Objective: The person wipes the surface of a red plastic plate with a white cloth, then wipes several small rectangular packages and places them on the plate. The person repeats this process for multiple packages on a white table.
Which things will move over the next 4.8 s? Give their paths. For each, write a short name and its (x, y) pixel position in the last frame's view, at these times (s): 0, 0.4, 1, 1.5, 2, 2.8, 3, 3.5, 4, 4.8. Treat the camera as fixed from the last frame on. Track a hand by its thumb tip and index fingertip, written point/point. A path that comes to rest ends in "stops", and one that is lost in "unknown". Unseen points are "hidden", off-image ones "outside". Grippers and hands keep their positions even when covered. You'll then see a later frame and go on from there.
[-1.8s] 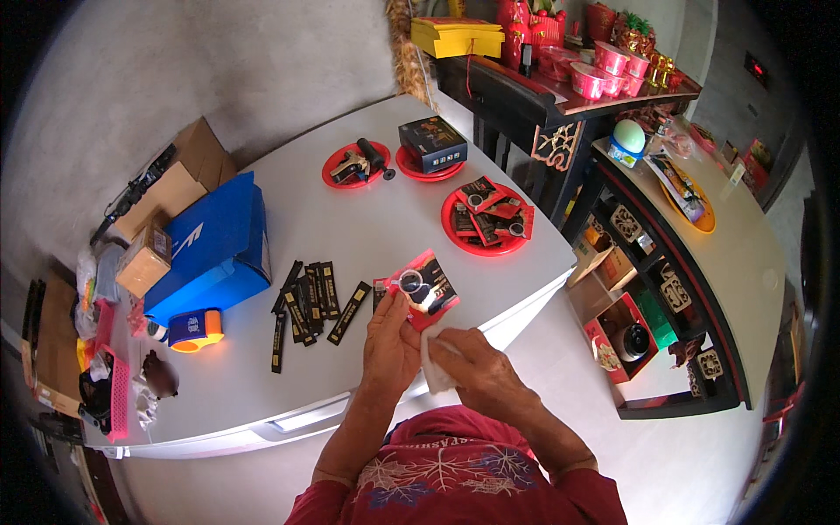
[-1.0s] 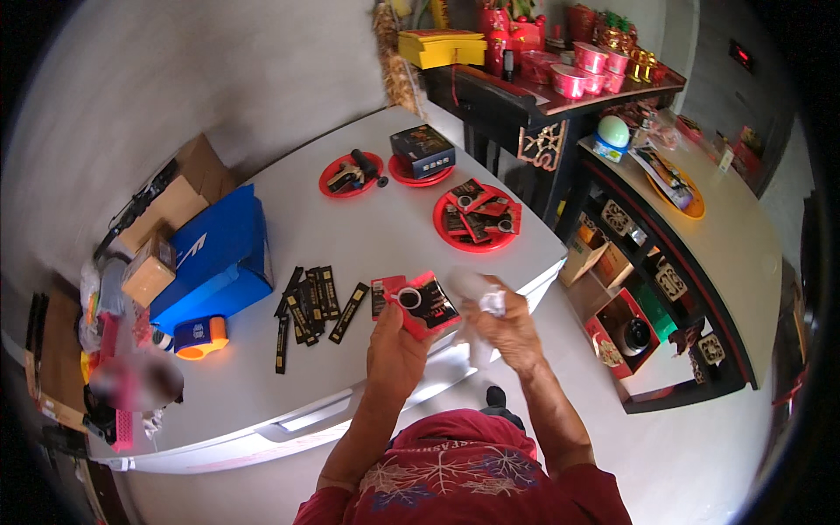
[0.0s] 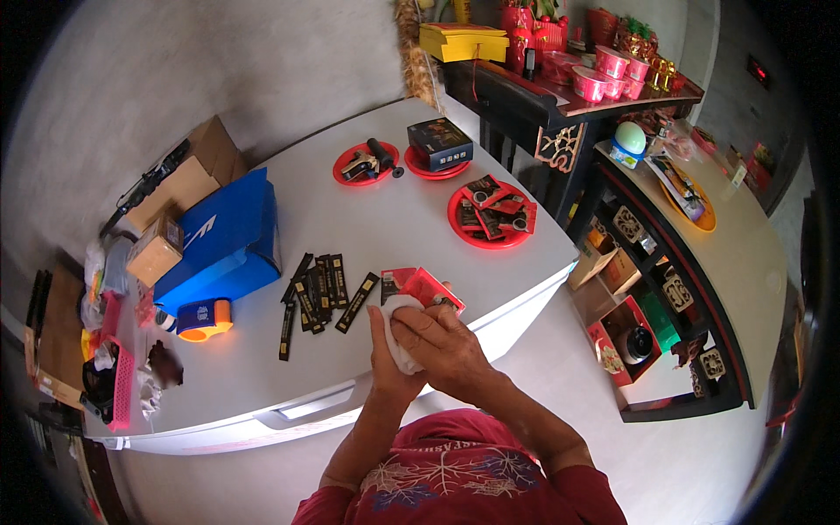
white cloth: (399, 333) (426, 350) (429, 331) (510, 291) (511, 289) (516, 288) (515, 290) (514, 299) (406, 322) (441, 296)
red and black coffee packet: (430, 294) (407, 298) (435, 283) (450, 229) (465, 217) stops
red and black coffee packet: (395, 283) (395, 283) (395, 283) (395, 283) (395, 283) (408, 285) (383, 287) (429, 313) (448, 289) (413, 285)
left hand: (377, 306)/(424, 289) (388, 302)/(410, 281) (408, 287)/(432, 275) (442, 224)/(433, 221) (460, 216)/(444, 206) (434, 301)/(406, 268) (458, 296)/(417, 258) (451, 354)/(439, 317) (417, 310)/(417, 295) (399, 300)/(410, 275)
right hand: (416, 348)/(399, 321) (443, 363)/(426, 336) (446, 348)/(425, 325) (524, 305)/(506, 276) (525, 300)/(510, 276) (527, 294)/(514, 275) (528, 296)/(514, 276) (524, 310)/(511, 284) (424, 333)/(412, 309) (441, 320)/(436, 289)

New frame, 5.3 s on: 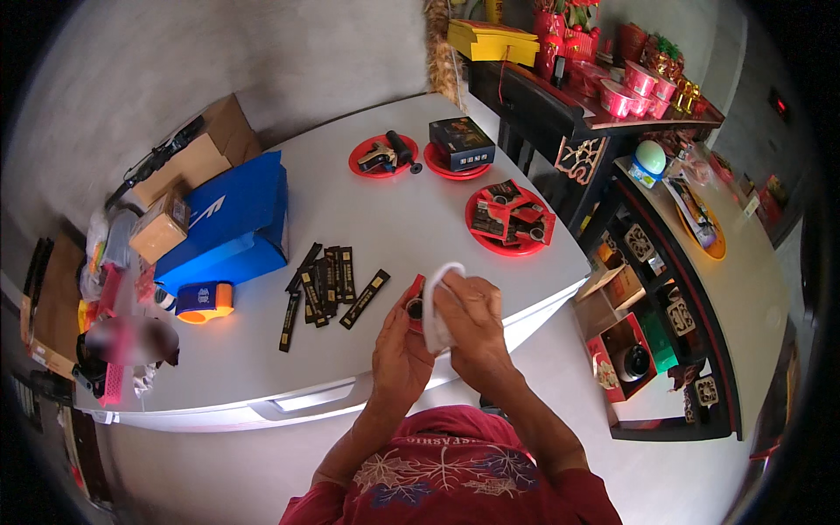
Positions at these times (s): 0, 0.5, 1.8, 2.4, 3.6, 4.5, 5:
white cloth: (436, 307) (501, 320) (426, 318) (425, 307) (519, 321) (535, 293) (541, 287)
red and black coffee packet: (416, 303) (413, 304) (406, 302) (409, 313) (474, 256) (516, 241) (523, 237)
left hand: (399, 308)/(415, 285) (384, 306)/(396, 285) (387, 311)/(421, 288) (388, 314)/(420, 295) (468, 252)/(464, 235) (515, 228)/(520, 216) (530, 238)/(524, 213)
right hand: (442, 335)/(431, 301) (478, 330)/(476, 301) (439, 337)/(428, 307) (437, 331)/(424, 297) (528, 337)/(514, 302) (545, 307)/(536, 279) (548, 298)/(539, 275)

